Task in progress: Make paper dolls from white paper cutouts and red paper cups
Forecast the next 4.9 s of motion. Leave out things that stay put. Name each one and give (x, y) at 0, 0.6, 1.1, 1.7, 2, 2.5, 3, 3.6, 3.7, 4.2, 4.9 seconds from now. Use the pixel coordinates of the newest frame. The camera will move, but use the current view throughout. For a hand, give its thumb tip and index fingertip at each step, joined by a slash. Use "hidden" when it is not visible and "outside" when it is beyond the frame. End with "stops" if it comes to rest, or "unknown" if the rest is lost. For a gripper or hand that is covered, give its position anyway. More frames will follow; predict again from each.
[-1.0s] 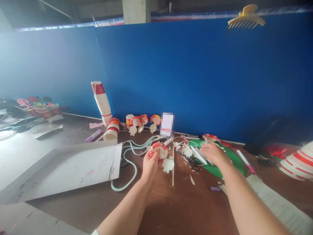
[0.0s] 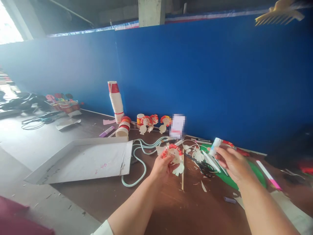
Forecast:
round paper doll head with red fringe: (173, 153) (170, 152) (175, 155) (182, 154) (175, 154) (180, 165) (180, 168) (182, 167) (181, 168) (182, 170) (178, 167)
light blue and white glue tube: (215, 147) (198, 159) (187, 168) (197, 159) (199, 157) (196, 158) (190, 159) (196, 156) (194, 156) (196, 154) (197, 154)
left hand: (176, 154)/(173, 151) (176, 156)/(172, 150) (181, 160)/(179, 155) (178, 163)/(186, 155) (179, 156)/(178, 157) (181, 158)/(181, 162) (182, 159)/(181, 163) (182, 160)/(182, 163) (183, 160)/(183, 164) (184, 161)/(183, 165) (181, 158)/(179, 161)
right hand: (211, 146)/(211, 146) (189, 158)/(190, 155) (180, 168)/(175, 159) (189, 159)/(186, 160) (193, 156)/(189, 154) (189, 159)/(188, 155) (185, 161)/(185, 156) (189, 157)/(188, 154) (188, 157)/(187, 155) (190, 154)/(189, 151) (195, 154)/(195, 142)

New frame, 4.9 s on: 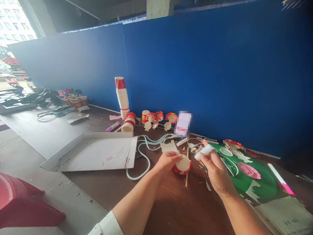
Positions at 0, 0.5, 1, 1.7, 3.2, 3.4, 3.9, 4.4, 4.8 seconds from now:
round paper doll head with red fringe: (183, 164) (181, 164) (191, 195) (189, 184) (185, 173) (185, 173) (186, 171) (187, 174) (176, 156)
light blue and white glue tube: (204, 152) hidden hidden (231, 171) stops
white glue tube: (182, 142) (182, 142) (182, 142) (184, 137) (197, 164) (197, 162) (204, 160) (200, 160) (207, 161)
left hand: (186, 156)/(183, 159) (185, 156)/(182, 159) (198, 189)/(195, 188) (193, 176)/(192, 176) (190, 163)/(187, 166) (189, 164)/(186, 166) (189, 163)/(186, 166) (192, 165)/(188, 168) (175, 149)/(174, 150)

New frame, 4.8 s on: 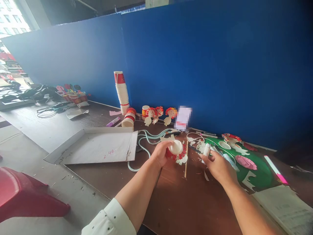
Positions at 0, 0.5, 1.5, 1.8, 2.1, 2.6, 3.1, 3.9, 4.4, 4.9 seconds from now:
round paper doll head with red fringe: (176, 148) (176, 148) (176, 147) (178, 149) (180, 152) (181, 153) (181, 154) (181, 155) stops
white doll body cutout with red back: (182, 159) (182, 159) (196, 145) (201, 141) (188, 137) (189, 138) (188, 138) (187, 139) (185, 139) (182, 138)
white glue tube: (206, 152) (204, 151) (187, 153) (189, 156) stops
left hand: (175, 142)/(174, 143) (174, 141)/(174, 143) (176, 140)/(175, 142) (178, 141)/(178, 145) (181, 143)/(181, 147) (182, 144)/(181, 149) (182, 146)/(181, 149) (184, 146)/(182, 150) (185, 147)/(181, 151) (182, 145)/(180, 149)
right hand: (201, 153)/(204, 156) (203, 153)/(205, 150) (196, 157)/(191, 155) (202, 145)/(202, 149) (188, 139)/(186, 138) (189, 140)/(187, 139) (189, 141)/(186, 139) (188, 142)/(186, 143) (187, 142)/(185, 143) (181, 147)/(181, 149)

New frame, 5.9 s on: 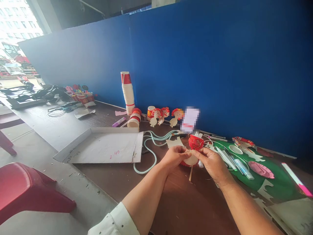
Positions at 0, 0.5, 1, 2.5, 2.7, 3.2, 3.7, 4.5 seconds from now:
left hand: (195, 153)/(188, 154) (196, 154)/(187, 154) (196, 156)/(187, 155) (193, 157)/(188, 156) (193, 157)/(188, 156) (194, 157)/(188, 156) stops

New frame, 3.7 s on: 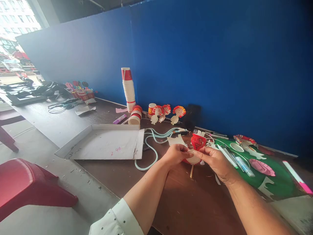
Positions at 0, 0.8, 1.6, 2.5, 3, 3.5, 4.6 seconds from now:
round paper doll head with red fringe: (194, 157) (194, 159) (197, 154) (198, 153) (194, 155) (195, 156) (204, 140)
white doll body cutout with red back: (198, 141) (200, 143) (196, 137) (197, 137) (195, 138) (197, 140) (200, 160)
left hand: (194, 155)/(189, 154) (195, 157)/(190, 155) (197, 151)/(189, 151) (198, 150)/(190, 151) (197, 150)/(189, 152) (199, 152)/(190, 153) (184, 150)/(188, 141)
right hand: (195, 149)/(193, 153) (193, 151)/(190, 151) (197, 129)/(192, 130) (202, 132)/(198, 133) (197, 147)/(193, 148) (194, 149)/(195, 152) (203, 147)/(203, 142)

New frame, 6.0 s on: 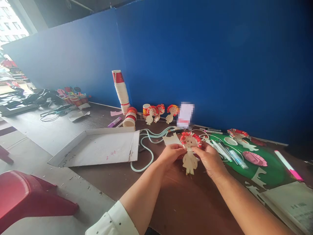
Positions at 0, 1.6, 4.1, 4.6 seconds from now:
round paper doll head with red fringe: (191, 141) (163, 119) stops
white doll body cutout with red back: (190, 162) (158, 127) (155, 128) (155, 128)
left hand: (191, 148)/(186, 150) (162, 124)/(159, 123) unknown
right hand: (191, 146)/(191, 144) (196, 142)/(194, 142) stops

